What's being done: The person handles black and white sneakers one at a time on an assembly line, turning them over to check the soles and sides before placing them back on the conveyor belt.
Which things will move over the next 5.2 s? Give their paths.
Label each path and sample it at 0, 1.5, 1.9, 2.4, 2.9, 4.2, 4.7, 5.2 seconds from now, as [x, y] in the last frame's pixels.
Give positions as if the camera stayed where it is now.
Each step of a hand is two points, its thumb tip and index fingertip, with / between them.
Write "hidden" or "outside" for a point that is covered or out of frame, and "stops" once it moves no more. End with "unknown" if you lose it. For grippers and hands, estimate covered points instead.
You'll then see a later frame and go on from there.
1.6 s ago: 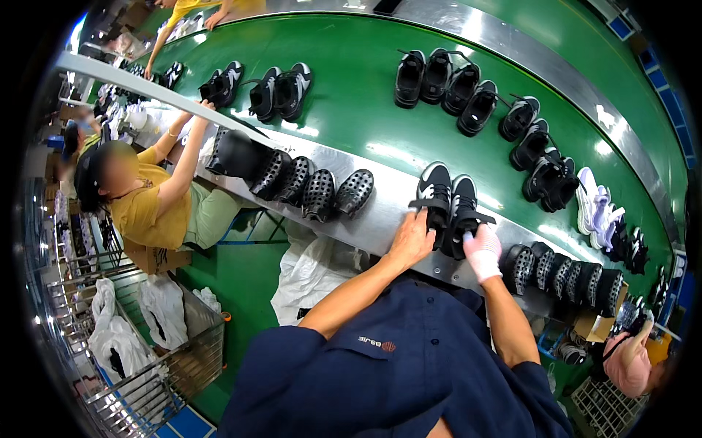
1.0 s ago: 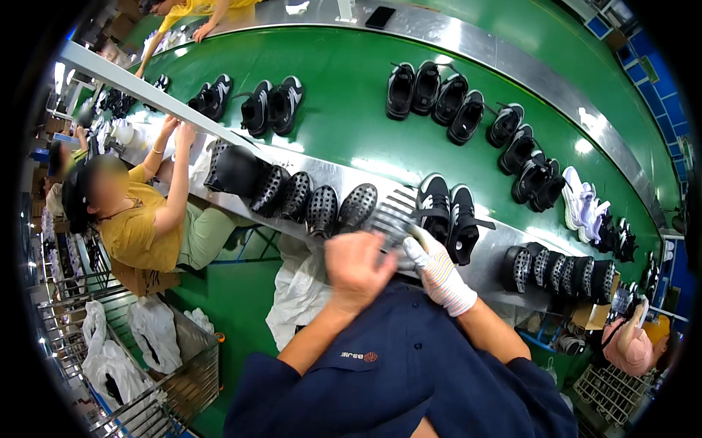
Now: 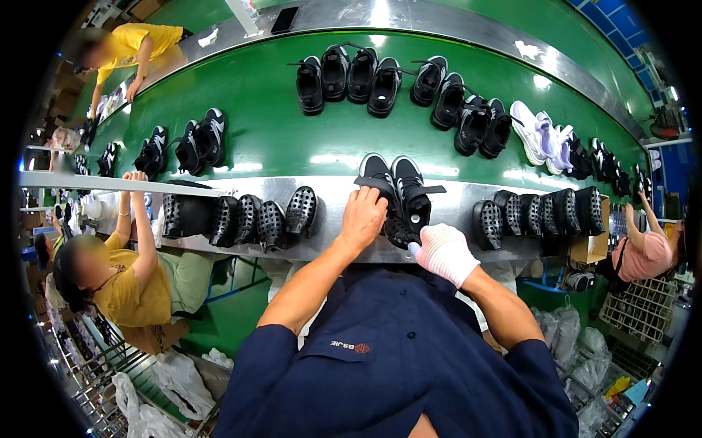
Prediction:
black and white sneaker: [376, 186] [375, 195] [376, 205] [376, 206] [364, 233] [359, 258] [360, 205] [356, 207]
left hand: [386, 212]/[383, 204] [374, 222]/[366, 193] [365, 227]/[366, 221] [366, 229]/[358, 219] [341, 252]/[342, 227] [332, 261]/[335, 235] [357, 229]/[346, 219] [352, 230]/[350, 225]
right hand: [414, 247]/[428, 248] [392, 221]/[400, 211] [394, 215]/[387, 204] [390, 216]/[389, 212] [380, 238]/[368, 215] [364, 240]/[375, 233] [372, 229]/[382, 223] [368, 226]/[377, 232]

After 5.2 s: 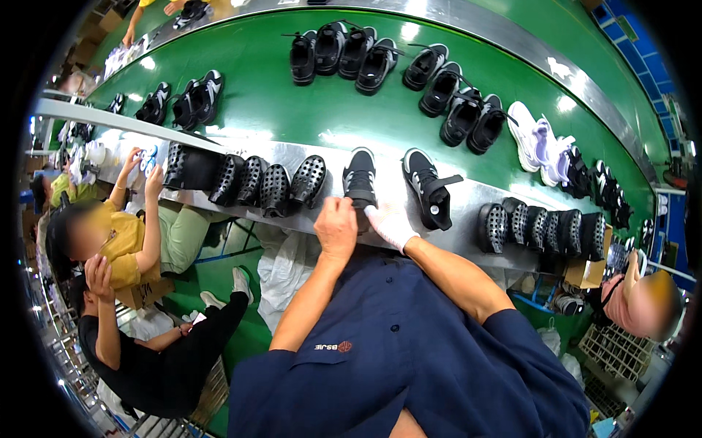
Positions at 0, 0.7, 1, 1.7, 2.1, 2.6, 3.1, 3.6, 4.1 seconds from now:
black and white sneaker: [360, 184] [361, 190] [361, 190] [361, 190] [361, 190] [361, 190] [361, 190] [371, 187] [361, 131]
black and white sneaker: [427, 189] [426, 188] [419, 188] [426, 191] [423, 191] [430, 190] [426, 192] [406, 189] [404, 129]
pair of black and white sneakers: [474, 119] [474, 119] [474, 119] [474, 119] [474, 119] [474, 119] [474, 119] [474, 119] [462, 106]
left hand: [352, 207]/[350, 201] [423, 213]/[411, 208] [410, 208]/[400, 211] [409, 201]/[406, 214] [406, 200]/[405, 214] [419, 209]/[410, 213] [411, 210]/[402, 206] [385, 233]/[395, 216] [400, 179]/[388, 167]
right hand: [368, 206]/[376, 214] [406, 214]/[414, 221] [402, 217]/[406, 223] [430, 186]/[428, 195] [427, 201]/[427, 207] [432, 213]/[434, 215] [431, 213]/[431, 205] [408, 210]/[415, 200] [433, 135]/[446, 126]

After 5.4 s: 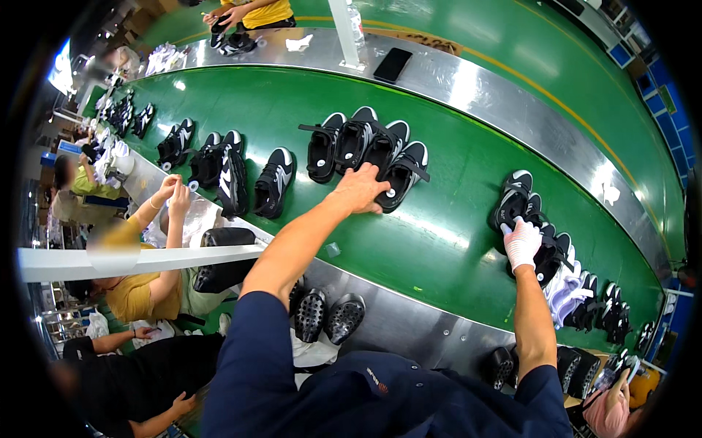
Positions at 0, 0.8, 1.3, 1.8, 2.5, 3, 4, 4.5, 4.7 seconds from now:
black and white sneaker: [325, 147] [323, 145] [384, 265] [413, 330] [416, 338] stops
black and white sneaker: [354, 139] [353, 142] [435, 264] [447, 345] [462, 352] [458, 350] [457, 323] [445, 344] [428, 330]
black and white sneaker: [383, 150] [421, 209] stops
black and white sneaker: [404, 175] [450, 235] stops
black perforated shoe insert: [493, 369] [493, 369] [493, 369] [493, 369] [505, 371] [460, 384] hidden hidden hidden
left hand: [377, 210]/[386, 192] [346, 180]/[344, 164] [414, 315]/[405, 303] [418, 374]/[424, 355] [466, 388]/[467, 377] [471, 383]/[471, 359] [448, 347]/[447, 320] [422, 376]/[415, 360] outside
right hand: [501, 229]/[515, 225] [494, 294]/[495, 292] [483, 336]/[484, 329] [484, 384]/[497, 378] [498, 395]/[511, 392] [452, 406]/[463, 402] [461, 344]/[464, 341] [444, 371]/[451, 363] outside

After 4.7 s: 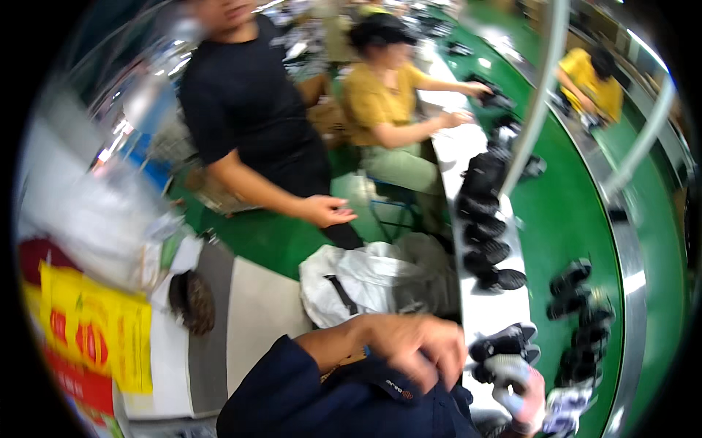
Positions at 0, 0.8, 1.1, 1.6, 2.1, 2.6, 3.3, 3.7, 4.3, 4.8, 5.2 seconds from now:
black and white sneaker: [501, 341] [501, 341] [501, 341] [501, 341] [501, 341] [501, 341] [520, 319] [514, 313] [508, 324] stops
black perforated shoe insert: [486, 243] [486, 243] [486, 243] [486, 243] [483, 238] [507, 309] [480, 347] hidden hidden hidden hidden
left hand: [416, 399]/[442, 390] [213, 328]/[202, 316] [403, 279]/[404, 273] [494, 210]/[487, 182] [482, 246]/[481, 228] [521, 293]/[529, 278] [506, 324]/[521, 315] [506, 324]/[510, 321] [496, 326]/[511, 314] [495, 328]/[518, 313] [499, 329]/[519, 314]
right hand: [492, 390]/[487, 376] [410, 320]/[399, 306] [455, 325]/[452, 326] [511, 334]/[518, 327] [516, 318]/[518, 315] [514, 302]/[504, 302] [478, 353]/[478, 366] [493, 334]/[498, 337] [497, 363]/[493, 370] [497, 355]/[494, 366] [497, 355]/[496, 364]

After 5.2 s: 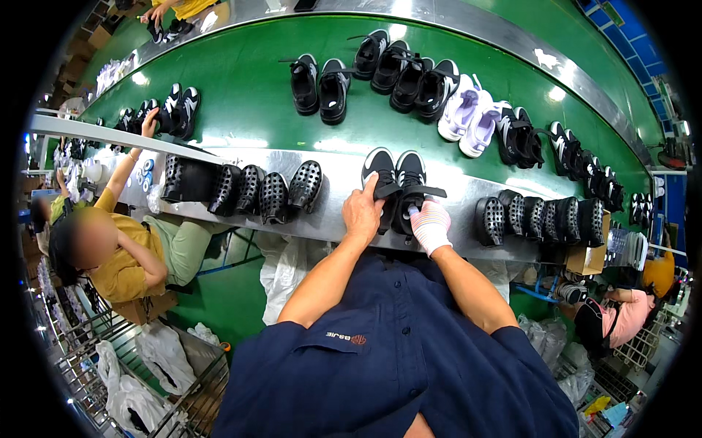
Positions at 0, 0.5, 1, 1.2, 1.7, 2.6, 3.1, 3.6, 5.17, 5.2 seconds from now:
black and white sneaker: [381, 186] [367, 184] [244, 99] [225, 106] [216, 114] stops
black and white sneaker: [410, 189] [398, 186] [279, 95] [252, 104] [237, 111] stops
black and white sneaker: [305, 84] [305, 84] [305, 84] [305, 84] [301, 68] [297, 69] [377, 180] stops
black and white sneaker: [333, 91] [333, 91] [333, 91] [333, 91] [329, 78] [333, 68] [410, 182] [421, 178] [413, 186] [413, 185]
pair of black and white sneakers: [381, 60] [381, 60] [381, 60] [381, 60] [381, 60] [422, 72] [408, 82] stops
pair of black and white sneakers: [424, 88] [424, 88] [424, 88] [424, 88] [422, 81] [464, 82] stops
pair of white and lilac sneakers: [469, 116] [469, 116] [471, 107] [513, 110] [507, 109] stops
left hand: [383, 202]/[374, 175] [397, 234]/[394, 218] [285, 129]/[276, 124] [253, 131]/[246, 125] [326, 123]/[320, 103] [342, 108]/[326, 105] [399, 234]/[402, 209] [441, 231]/[441, 216] [425, 191]/[422, 181] [426, 188]/[424, 177]
right hand: [412, 209]/[423, 210] [411, 198]/[416, 192] [467, 137]/[470, 134] [504, 135]/[508, 134] [406, 111]/[415, 102] [406, 97]/[415, 91] [509, 230]/[520, 227] [493, 245]/[509, 238] [422, 209]/[427, 204] [420, 209]/[427, 202]

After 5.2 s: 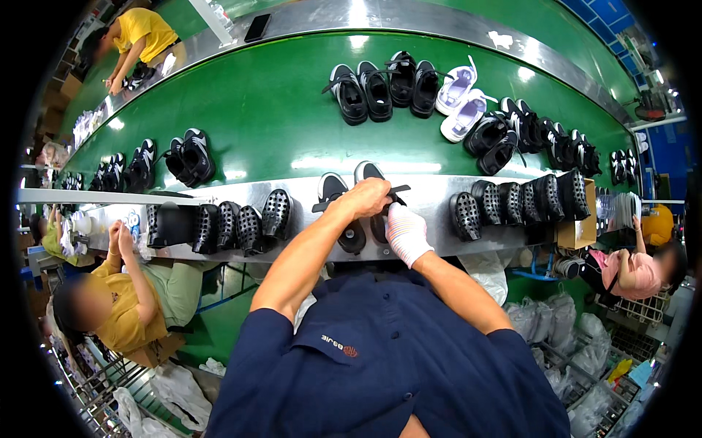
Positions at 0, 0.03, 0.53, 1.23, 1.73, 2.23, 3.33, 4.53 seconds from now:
black and white sneaker: [339, 206] [339, 206] [339, 206] [339, 206] [339, 206] [337, 203] [353, 197] [354, 208]
black and white sneaker: [375, 198] [375, 197] [381, 187] [399, 186] [405, 190] stops
black perforated shoe insert: [249, 229] [249, 229] [249, 229] [249, 229] [244, 227] [354, 244] hidden hidden
left hand: [389, 200]/[385, 191] [390, 197]/[386, 187] [371, 209]/[357, 173] [345, 225]/[336, 214] [281, 243]/[261, 237] [346, 213]/[347, 211] [356, 214]/[357, 200] [352, 230]/[352, 224]
right hand: [389, 219]/[394, 213] [388, 219]/[394, 211] [384, 210]/[394, 202] [407, 201]/[415, 199] [366, 230]/[375, 217] [354, 266]/[370, 244] [367, 224]/[372, 217] [363, 234]/[372, 236]

